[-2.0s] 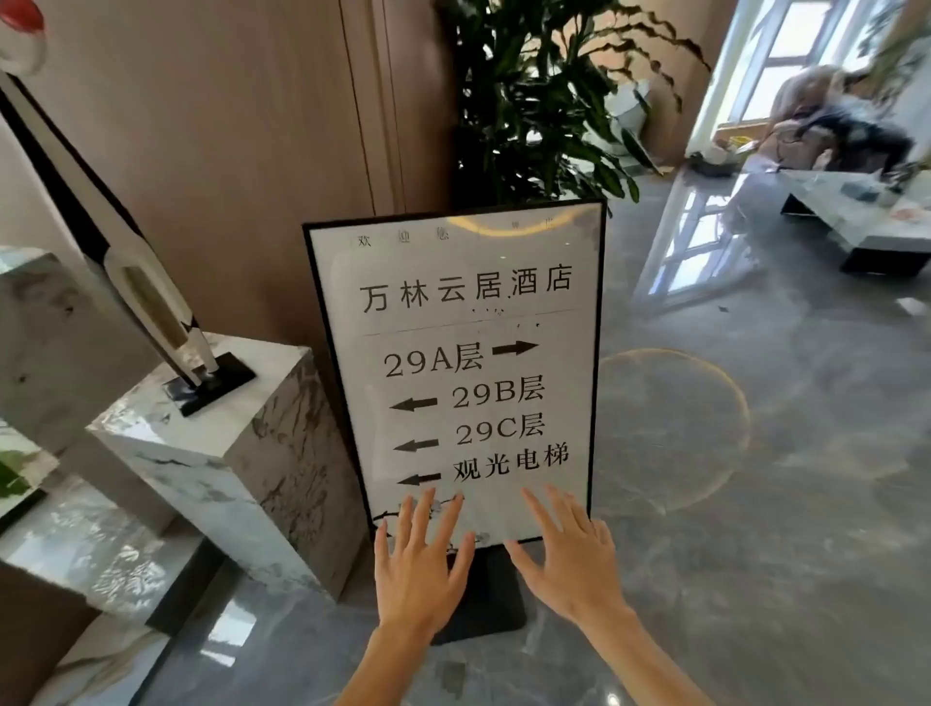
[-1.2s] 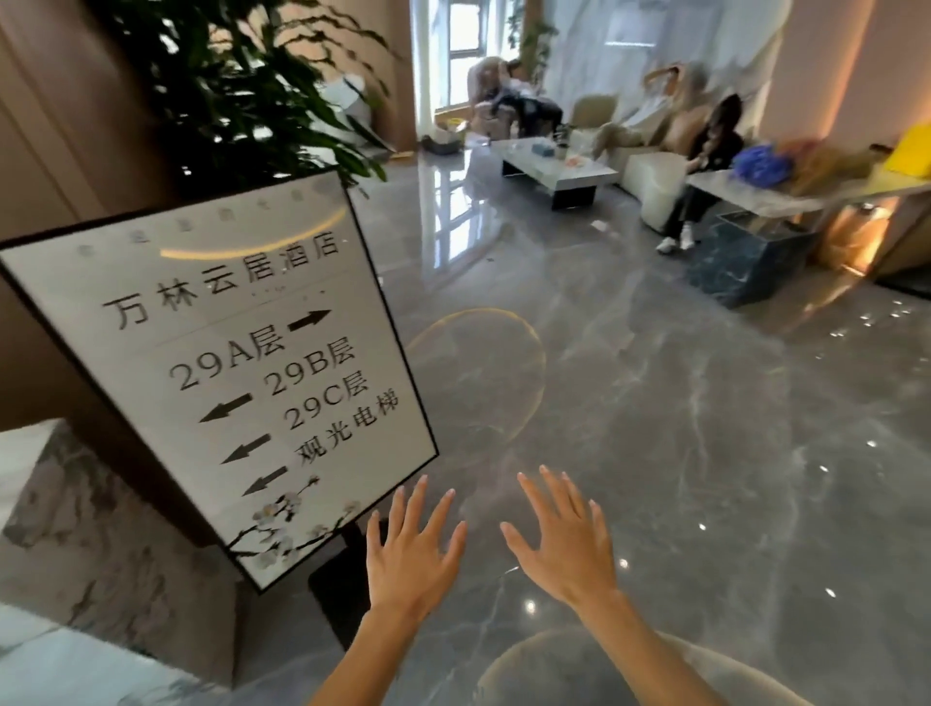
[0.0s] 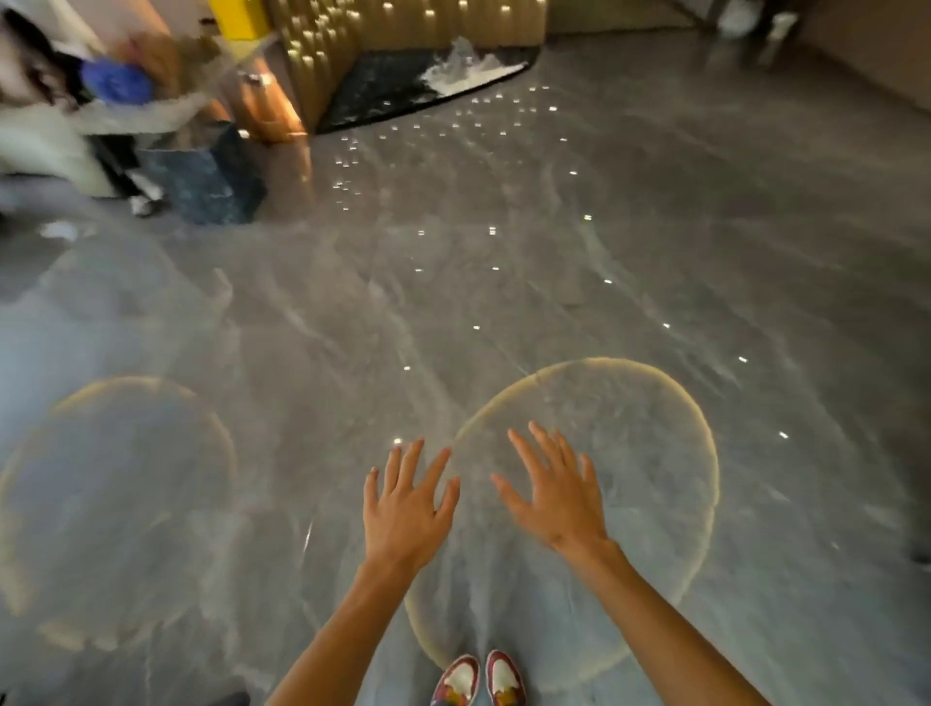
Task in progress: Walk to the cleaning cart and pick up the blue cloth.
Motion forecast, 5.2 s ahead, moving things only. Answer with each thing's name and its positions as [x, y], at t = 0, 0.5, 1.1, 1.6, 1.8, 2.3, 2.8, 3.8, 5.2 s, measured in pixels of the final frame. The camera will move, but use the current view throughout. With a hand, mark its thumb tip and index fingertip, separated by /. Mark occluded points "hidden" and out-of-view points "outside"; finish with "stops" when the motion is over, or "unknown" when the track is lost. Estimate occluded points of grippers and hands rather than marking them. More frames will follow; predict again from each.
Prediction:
left hand: [453, 477]/[442, 443] [578, 516]/[586, 483] outside/[903, 681] outside outside outside outside outside outside
right hand: [499, 475]/[517, 428] [633, 554]/[683, 521] outside outside outside outside outside unknown

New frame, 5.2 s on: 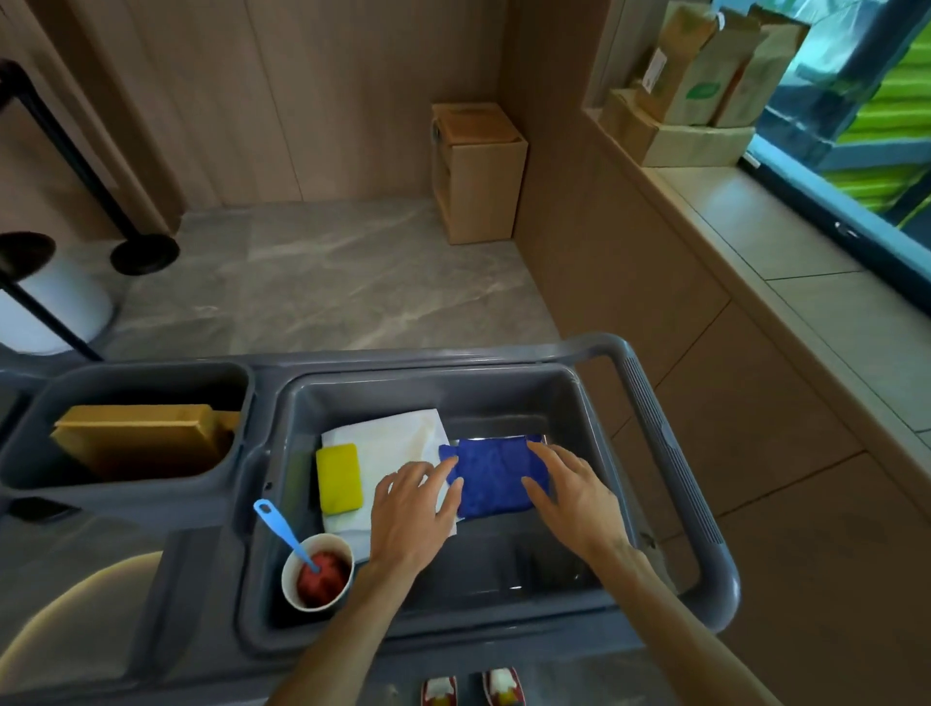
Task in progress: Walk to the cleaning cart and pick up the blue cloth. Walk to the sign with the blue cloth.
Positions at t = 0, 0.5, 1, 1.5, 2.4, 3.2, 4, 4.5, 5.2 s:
blue cloth: [495, 475] [495, 475] [495, 475] [494, 473] [492, 465] [499, 447] [509, 331] [458, 309] [298, 384]
left hand: [456, 485]/[448, 462] [475, 479]/[467, 463] [479, 482]/[475, 460] [464, 486]/[457, 461] [458, 467]/[455, 463] [457, 437]/[453, 434] [442, 325]/[447, 305] [381, 301]/[384, 298] [208, 414]/[211, 403]
right hand: [528, 480]/[536, 442] [518, 477]/[516, 460] [500, 482]/[496, 465] [524, 489]/[519, 466] [525, 453]/[523, 454] [536, 436]/[539, 429] [562, 317]/[560, 316] [514, 287]/[513, 285] [345, 330]/[352, 331]

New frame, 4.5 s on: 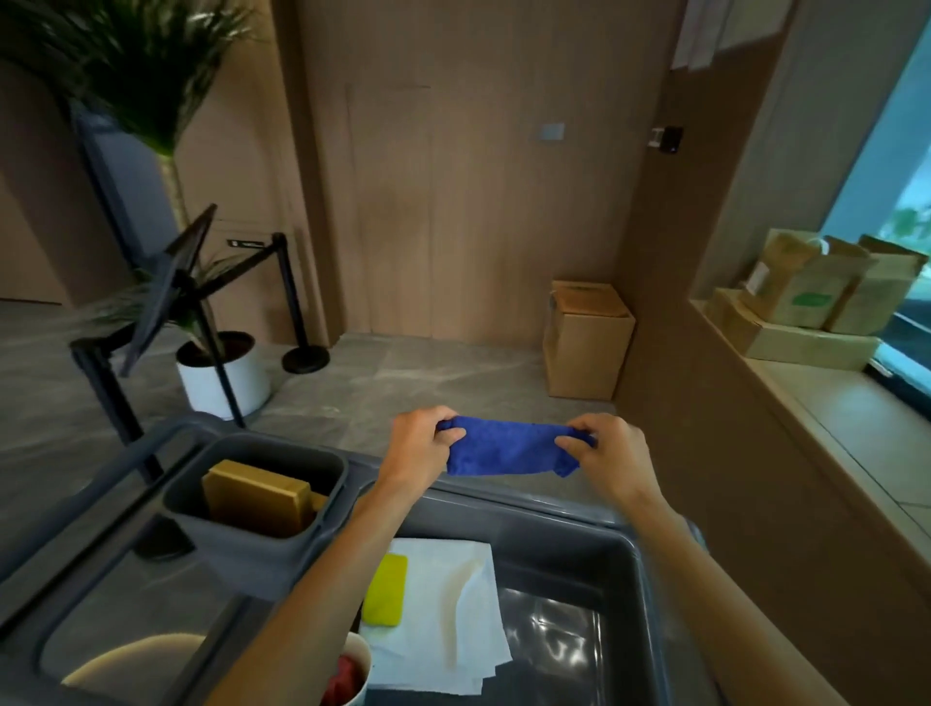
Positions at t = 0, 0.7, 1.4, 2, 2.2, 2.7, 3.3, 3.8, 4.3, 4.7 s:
blue cloth: [511, 447] [376, 476] [99, 641] outside outside hidden hidden hidden hidden hidden
left hand: [453, 428]/[456, 426] [311, 481]/[315, 474] outside outside unknown
right hand: [563, 439]/[563, 438] [421, 444]/[426, 446] [167, 576]/[167, 562] outside outside unknown

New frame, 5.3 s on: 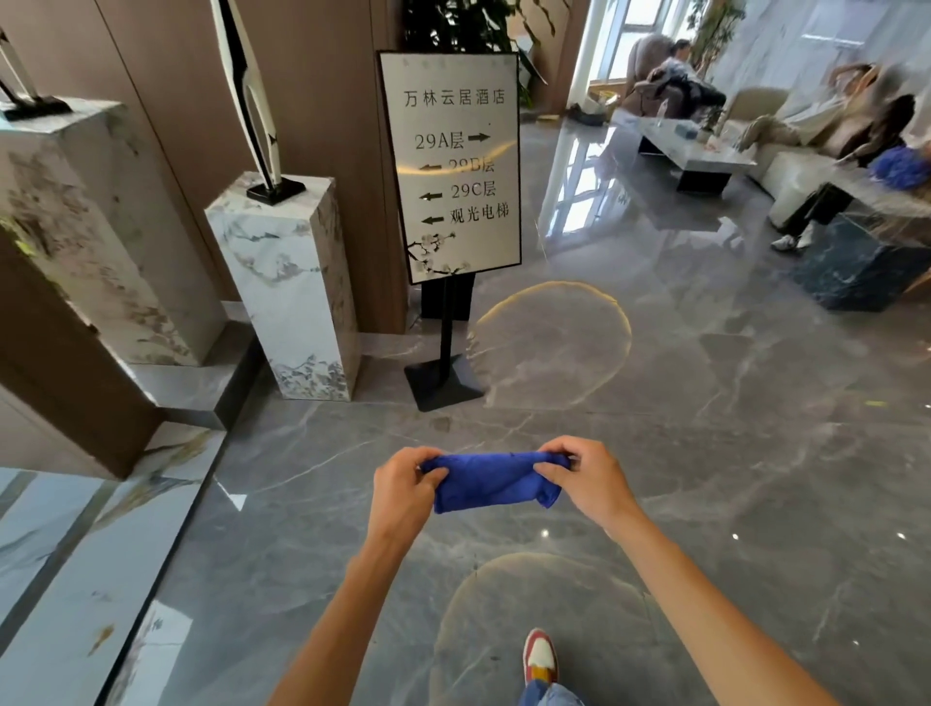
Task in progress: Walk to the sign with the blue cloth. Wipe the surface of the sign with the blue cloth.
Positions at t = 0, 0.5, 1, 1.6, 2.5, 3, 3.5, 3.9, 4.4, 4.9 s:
blue cloth: [495, 480] [491, 396] [509, 312] [498, 267] [471, 202] [476, 192] [490, 182] [493, 182] [487, 185] [478, 176]
left hand: [434, 470]/[444, 462] [441, 392]/[448, 385] [467, 310]/[474, 304] [462, 262]/[467, 258] [445, 200]/[451, 192] [450, 193]/[457, 184] [470, 187]/[472, 176] [478, 181]/[476, 175] [469, 183]/[468, 174] [463, 177]/[461, 171]
right hand: [538, 472]/[537, 464] [527, 385]/[527, 377] [537, 305]/[537, 299] [524, 257]/[524, 253] [492, 195]/[494, 192] [495, 184]/[496, 184] [506, 179]/[505, 174] [505, 173]/[504, 181] [495, 176]/[487, 188] [483, 167]/[476, 171]

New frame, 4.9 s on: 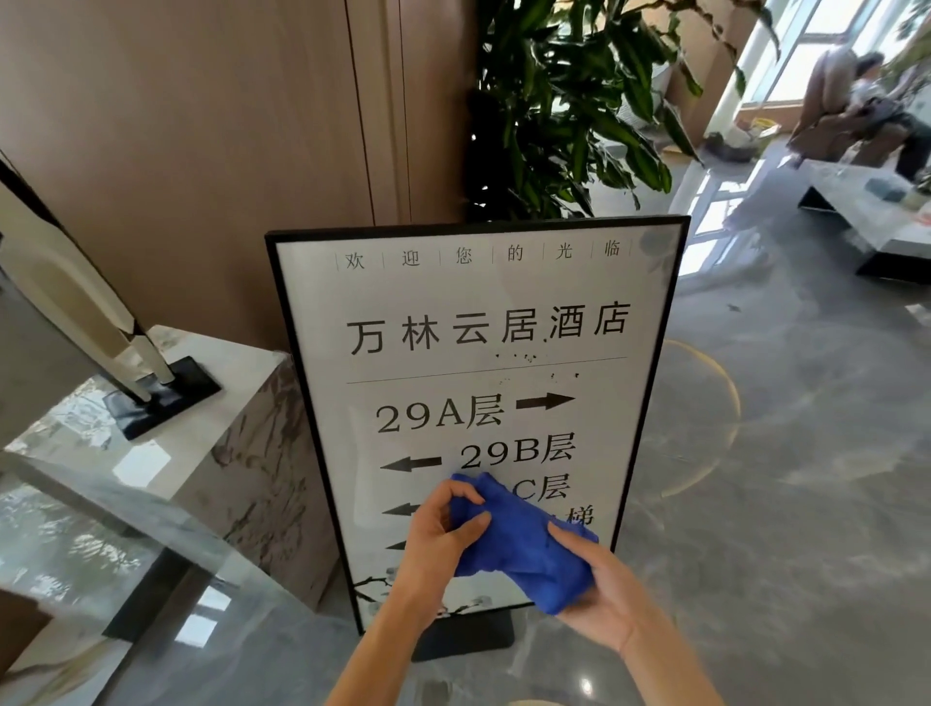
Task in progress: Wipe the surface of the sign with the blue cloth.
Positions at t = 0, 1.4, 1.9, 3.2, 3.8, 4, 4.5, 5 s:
blue cloth: [521, 540] [646, 446] [598, 396] [591, 388] [579, 385] [567, 381] [465, 370] [548, 370]
left hand: [485, 516]/[481, 504] [319, 398]/[311, 366] [315, 394]/[314, 365] [324, 410]/[307, 379] [322, 407]/[309, 374] [320, 403]/[308, 370] [332, 405]/[318, 367] [332, 401]/[317, 361]
right hand: [535, 530]/[518, 522] [664, 425]/[632, 427] [614, 366]/[618, 365] [623, 363]/[644, 343] [564, 370]/[605, 341] [552, 362]/[584, 329] [434, 363]/[460, 318] [533, 352]/[558, 313]

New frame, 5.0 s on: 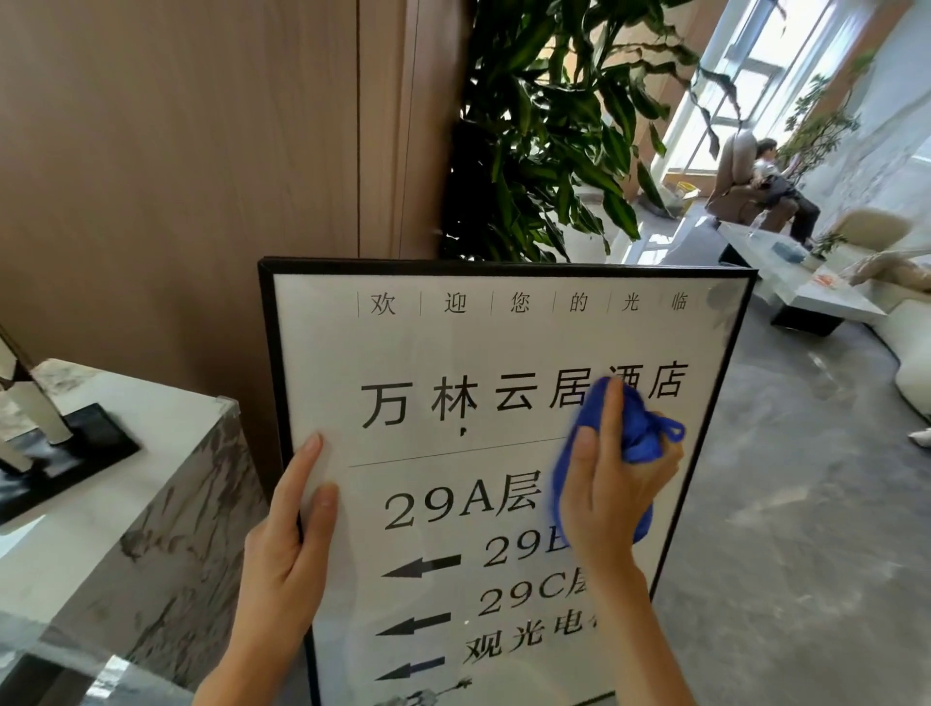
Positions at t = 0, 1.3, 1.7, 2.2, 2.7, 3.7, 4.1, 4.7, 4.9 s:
blue cloth: [612, 450] [471, 542] [631, 469] [641, 474] [449, 576] [576, 584] [397, 692] [499, 683] [584, 655]
left hand: [328, 493]/[316, 441] [323, 507]/[318, 457] [334, 541]/[323, 490] [324, 558]/[316, 510] [324, 567]/[314, 521] [320, 571]/[305, 519] [318, 569]/[299, 518] [314, 559]/[294, 516] [318, 572]/[300, 522]
right hand: [591, 425]/[622, 378] [415, 542]/[411, 493] [619, 446]/[634, 405] [640, 456]/[660, 415] [407, 548]/[411, 509] [574, 567]/[596, 531] [361, 676]/[354, 646] [459, 666]/[469, 663] [563, 637]/[575, 603]

